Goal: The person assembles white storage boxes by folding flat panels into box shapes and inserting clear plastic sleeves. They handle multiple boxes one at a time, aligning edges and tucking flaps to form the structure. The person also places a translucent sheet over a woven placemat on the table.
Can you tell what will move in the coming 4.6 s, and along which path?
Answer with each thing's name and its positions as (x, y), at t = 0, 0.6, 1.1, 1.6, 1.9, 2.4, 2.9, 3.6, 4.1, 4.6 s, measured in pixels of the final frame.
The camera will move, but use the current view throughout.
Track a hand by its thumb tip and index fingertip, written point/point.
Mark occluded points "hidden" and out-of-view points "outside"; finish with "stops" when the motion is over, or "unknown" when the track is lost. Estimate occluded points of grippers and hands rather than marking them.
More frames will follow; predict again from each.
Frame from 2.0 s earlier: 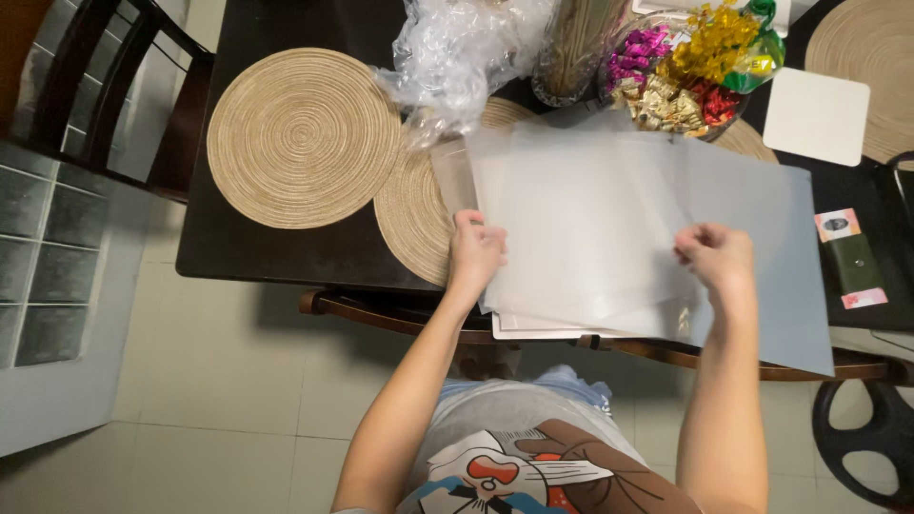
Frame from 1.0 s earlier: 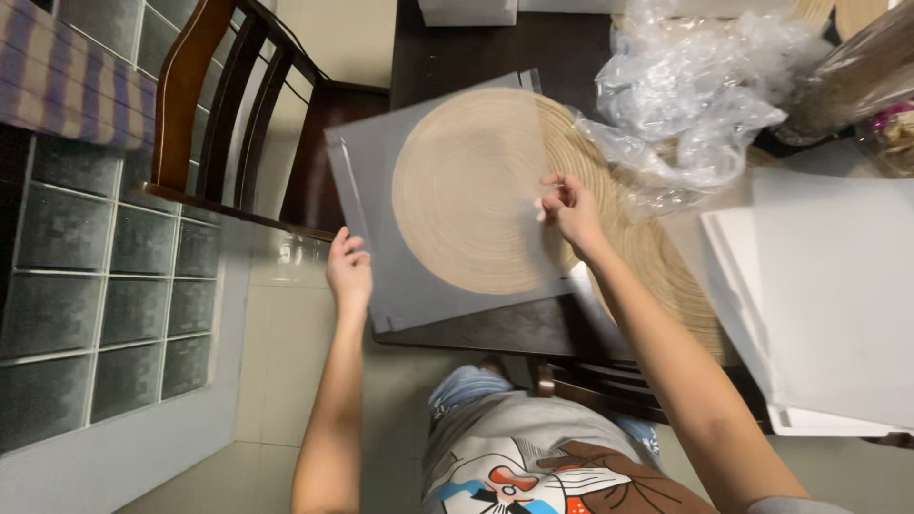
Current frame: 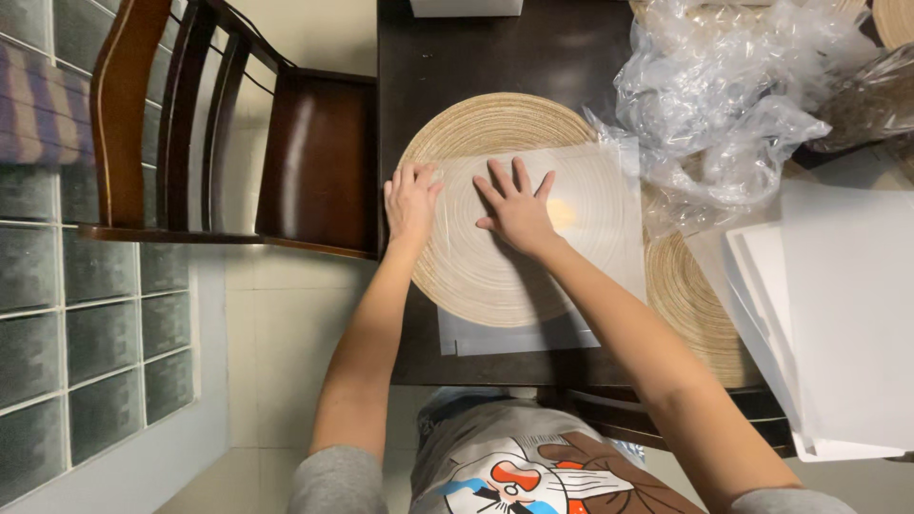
left hand: (442, 185)/(432, 163) (432, 177)/(430, 166) (430, 175)/(428, 165) (430, 169)/(430, 167) (440, 169)/(439, 168) (445, 172)/(438, 157) (436, 176)/(433, 171) (444, 178)/(442, 164) stops

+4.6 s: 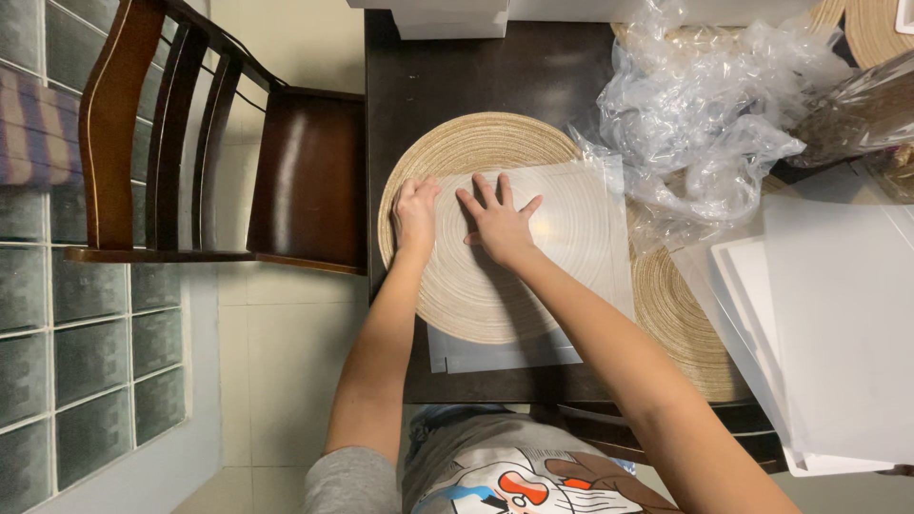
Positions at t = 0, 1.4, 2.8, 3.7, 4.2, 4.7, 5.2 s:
left hand: (434, 191)/(434, 179) (427, 196)/(431, 194) (439, 202)/(433, 197) (428, 208)/(427, 199) (428, 201)/(421, 197) (423, 203)/(422, 197) (428, 211)/(429, 191)
right hand: (469, 244)/(459, 192) (473, 237)/(450, 190) (454, 219)/(449, 202) (455, 217)/(451, 196) stops

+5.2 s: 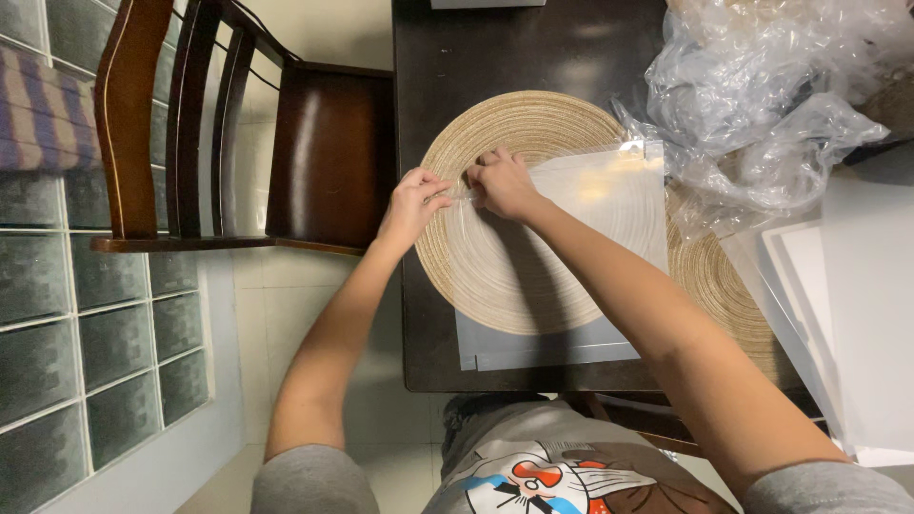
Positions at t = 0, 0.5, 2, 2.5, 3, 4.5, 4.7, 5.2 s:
translucent plastic sheet: (557, 257) (556, 259) (505, 159) (571, 221) (559, 166) (486, 215) (476, 256) (510, 276)
left hand: (450, 201)/(450, 180) (459, 216)/(451, 201) (726, 156)/(654, 142) (690, 230)/(702, 224) (683, 281)/(700, 280) (595, 243)/(614, 239) (562, 186)/(569, 189) (635, 213)/(640, 183)
right hand: (481, 202)/(477, 187) (480, 212)/(475, 191) (658, 197)/(691, 135) (714, 247)/(728, 158) (675, 267)/(676, 200) (630, 221)/(644, 190) (612, 232)/(623, 199) (678, 211)/(689, 172)

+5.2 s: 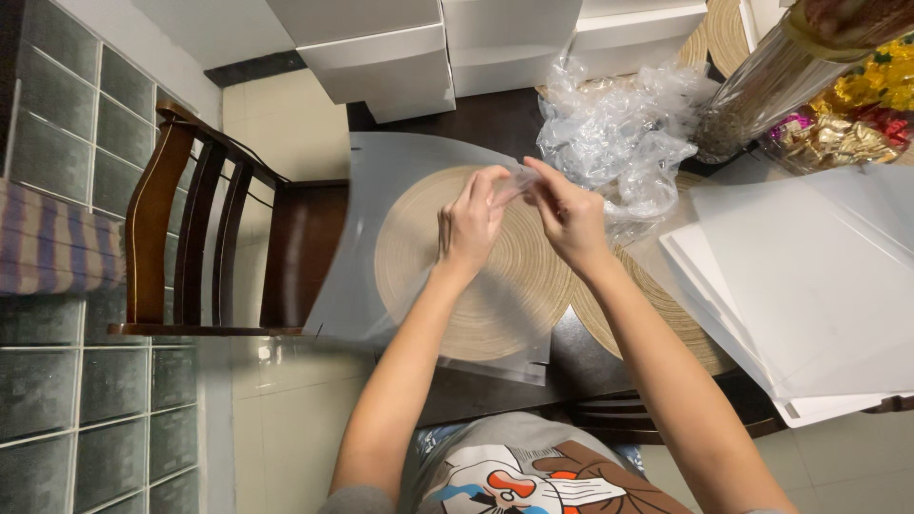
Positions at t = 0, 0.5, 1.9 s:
translucent plastic sheet: (436, 254) (408, 252) (454, 236)
left hand: (509, 196)/(502, 173) (511, 198)/(514, 185) (541, 182)/(538, 166)
right hand: (535, 189)/(530, 161) (536, 194)/(528, 163) (547, 189)/(548, 160)

